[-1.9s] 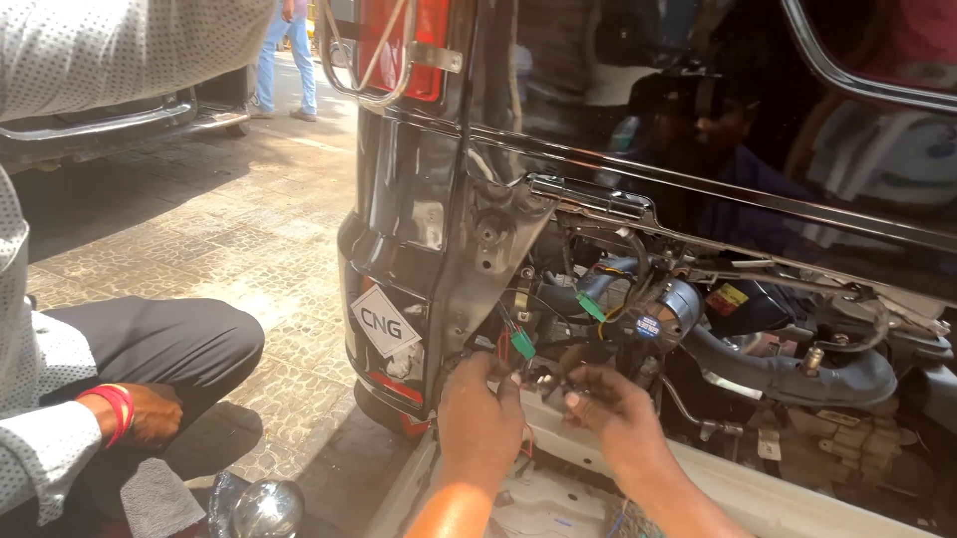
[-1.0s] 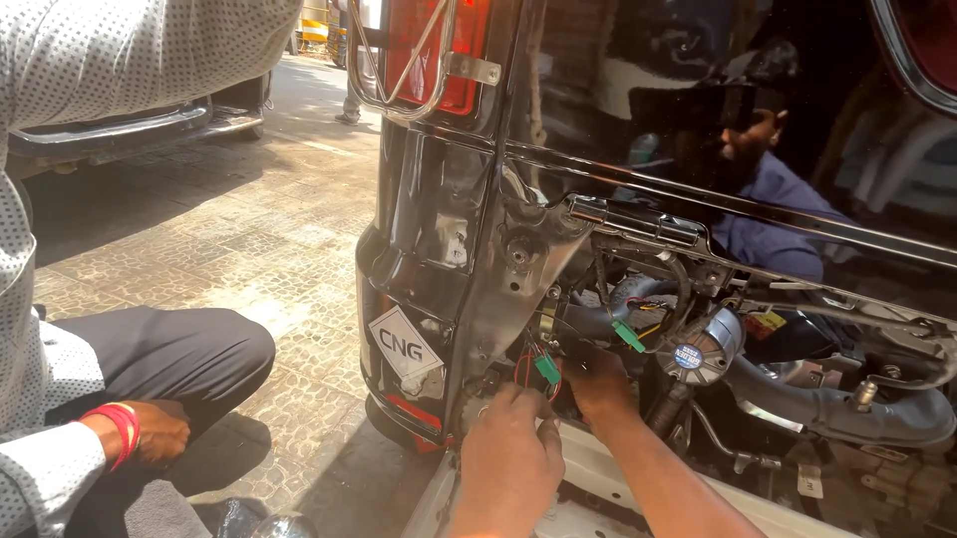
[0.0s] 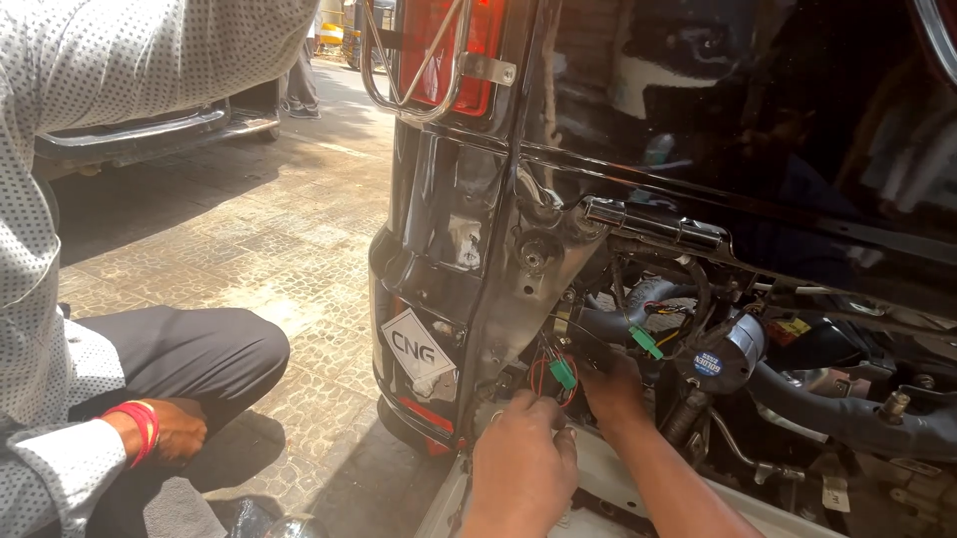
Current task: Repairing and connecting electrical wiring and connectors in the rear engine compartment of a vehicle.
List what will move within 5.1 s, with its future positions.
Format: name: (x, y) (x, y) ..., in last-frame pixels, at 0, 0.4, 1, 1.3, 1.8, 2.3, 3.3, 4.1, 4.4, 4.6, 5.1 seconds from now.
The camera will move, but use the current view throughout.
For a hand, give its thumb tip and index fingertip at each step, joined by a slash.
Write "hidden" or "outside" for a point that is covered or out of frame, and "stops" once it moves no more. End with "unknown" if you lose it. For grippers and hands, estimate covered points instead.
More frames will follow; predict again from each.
small black electrical relay: (592, 359) (593, 358) (621, 376) (653, 436) (590, 469) (629, 504) (589, 505) (593, 505) (591, 514) (554, 481) (535, 469)
thin red wires with terminals: (540, 380) (541, 378) (563, 409) (580, 418) (542, 406) (575, 427) (555, 436) (558, 437) (552, 436) (548, 417) (553, 423)
left hand: (568, 435)/(559, 421) (568, 436)/(560, 423) (548, 416)/(537, 394) (612, 458)/(579, 462) (609, 499)/(587, 455) (645, 530)/(617, 501) outside/(591, 473) outside/(599, 500) outside/(591, 503) (568, 524)/(547, 461) (551, 504)/(541, 440)
right hand: (569, 357)/(567, 341) (569, 359)/(568, 346) (595, 390)/(600, 372) (639, 452)/(661, 425) (646, 501)/(633, 464) (636, 474)/(623, 478) (642, 482)/(619, 489) (643, 500)/(618, 493) (641, 507)/(616, 497) (655, 498)/(634, 494) (675, 511)/(659, 497)

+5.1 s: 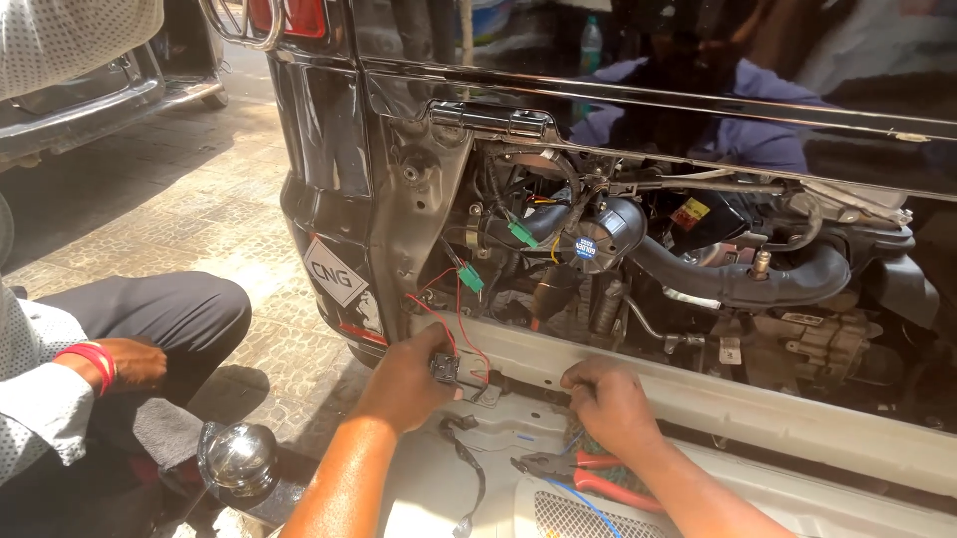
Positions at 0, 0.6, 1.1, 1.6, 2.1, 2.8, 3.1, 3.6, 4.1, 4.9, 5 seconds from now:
small black electrical relay: (444, 369) (454, 369) (458, 372) (461, 376) (463, 376) (468, 380) (465, 383) (466, 382) (467, 378) (473, 380) (474, 382)
left hand: (459, 395)/(448, 345) (468, 395)/(454, 355) (471, 401)/(461, 355) (475, 405)/(463, 361) (479, 408)/(469, 367) (486, 418)/(469, 370) (479, 423)/(470, 369) (473, 420)/(474, 368) (460, 403)/(480, 364) (477, 406)/(486, 369) (479, 406)/(486, 370)
right hand: (583, 390)/(571, 381) (567, 397)/(555, 393) (564, 402)/(552, 400) (562, 413)/(548, 416) (555, 418)/(545, 416) (554, 420)/(545, 416) (554, 420)/(544, 415) (553, 419)/(545, 415) (553, 421)/(543, 416) (545, 418)/(536, 415) (545, 419)/(537, 415)

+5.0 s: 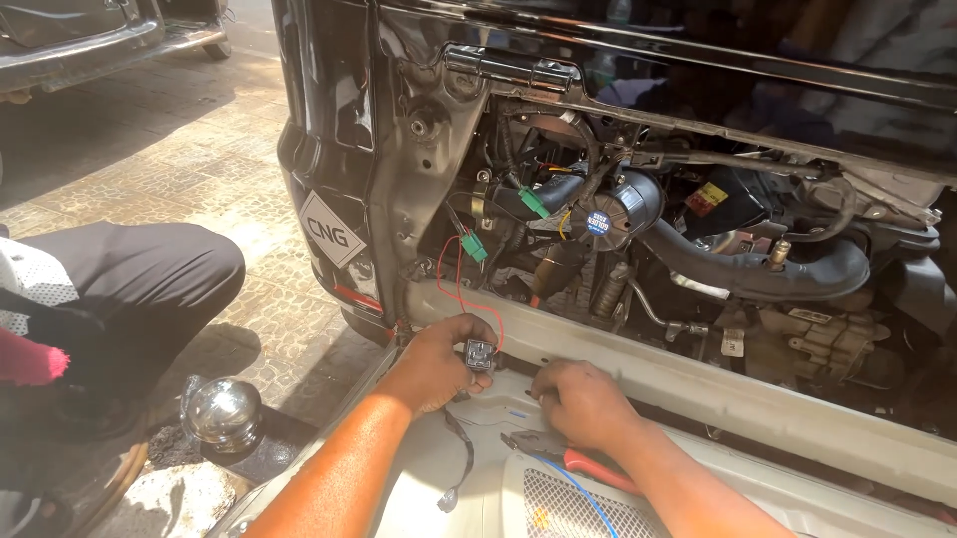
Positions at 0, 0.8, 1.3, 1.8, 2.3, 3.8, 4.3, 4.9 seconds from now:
small black electrical relay: (480, 356) (483, 357) (481, 354) (458, 347) (438, 332) (474, 370) (476, 368) (485, 346)
thin red wires with terminals: (461, 297) (463, 303) (463, 301) (462, 302) (466, 298) (489, 319) (489, 318) (491, 300)
left hand: (483, 380)/(493, 345) (486, 383)/(496, 351) (486, 382)/(491, 344) (455, 359)/(465, 334) (426, 345)/(446, 321) (460, 403)/(473, 354) (464, 401)/(474, 352) (509, 377)/(500, 349)
right hand: (548, 399)/(539, 394) (550, 401)/(539, 395) (550, 401)/(539, 396) (551, 400)/(539, 396) (527, 384)/(519, 369) (518, 383)/(517, 382) (530, 369)/(533, 360) (526, 369)/(524, 364)

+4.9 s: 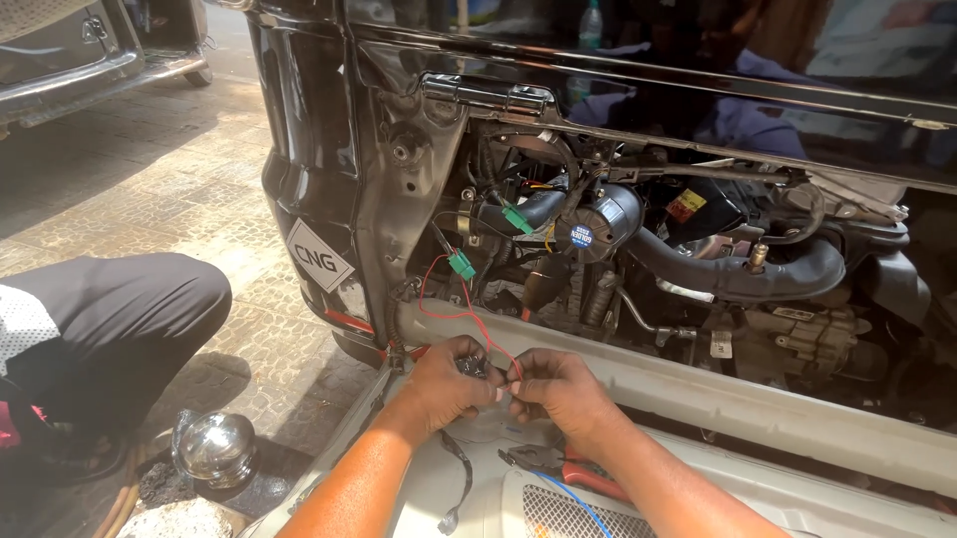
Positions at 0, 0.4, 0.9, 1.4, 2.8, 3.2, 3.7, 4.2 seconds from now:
small black electrical relay: (473, 365) (466, 356) (463, 350) (478, 373) (482, 372) (483, 372) (478, 388) (476, 387)
left hand: (498, 395)/(488, 367) (492, 380)/(481, 358) (490, 368)/(474, 351) (494, 398)/(481, 358) (495, 404)/(486, 359) (494, 405)/(487, 360) (484, 424)/(486, 378) (485, 424)/(486, 377)
right hand: (514, 386)/(512, 381) (517, 387)/(519, 383) (517, 378)/(518, 383) (531, 355)/(528, 358) (527, 374)/(517, 372) (525, 374)/(516, 374) (523, 376)/(515, 373) (522, 386)/(513, 383)

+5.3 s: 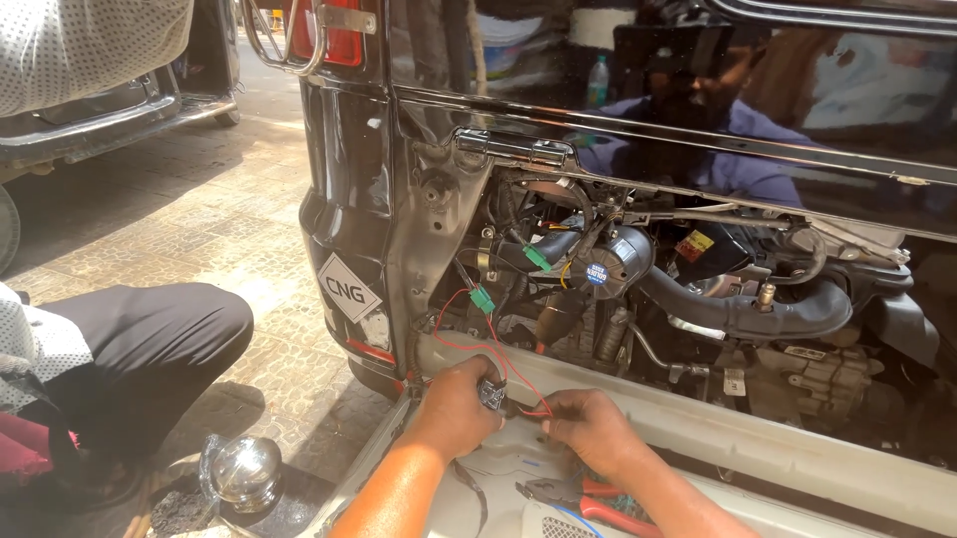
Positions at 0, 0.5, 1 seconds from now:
small black electrical relay: (492, 395) (477, 378) (461, 406)
left hand: (500, 421)/(495, 385) (487, 408)/(485, 369) (473, 429)/(452, 387)
right hand: (546, 431)/(536, 420) (550, 427)/(543, 409) (520, 442)/(513, 427)

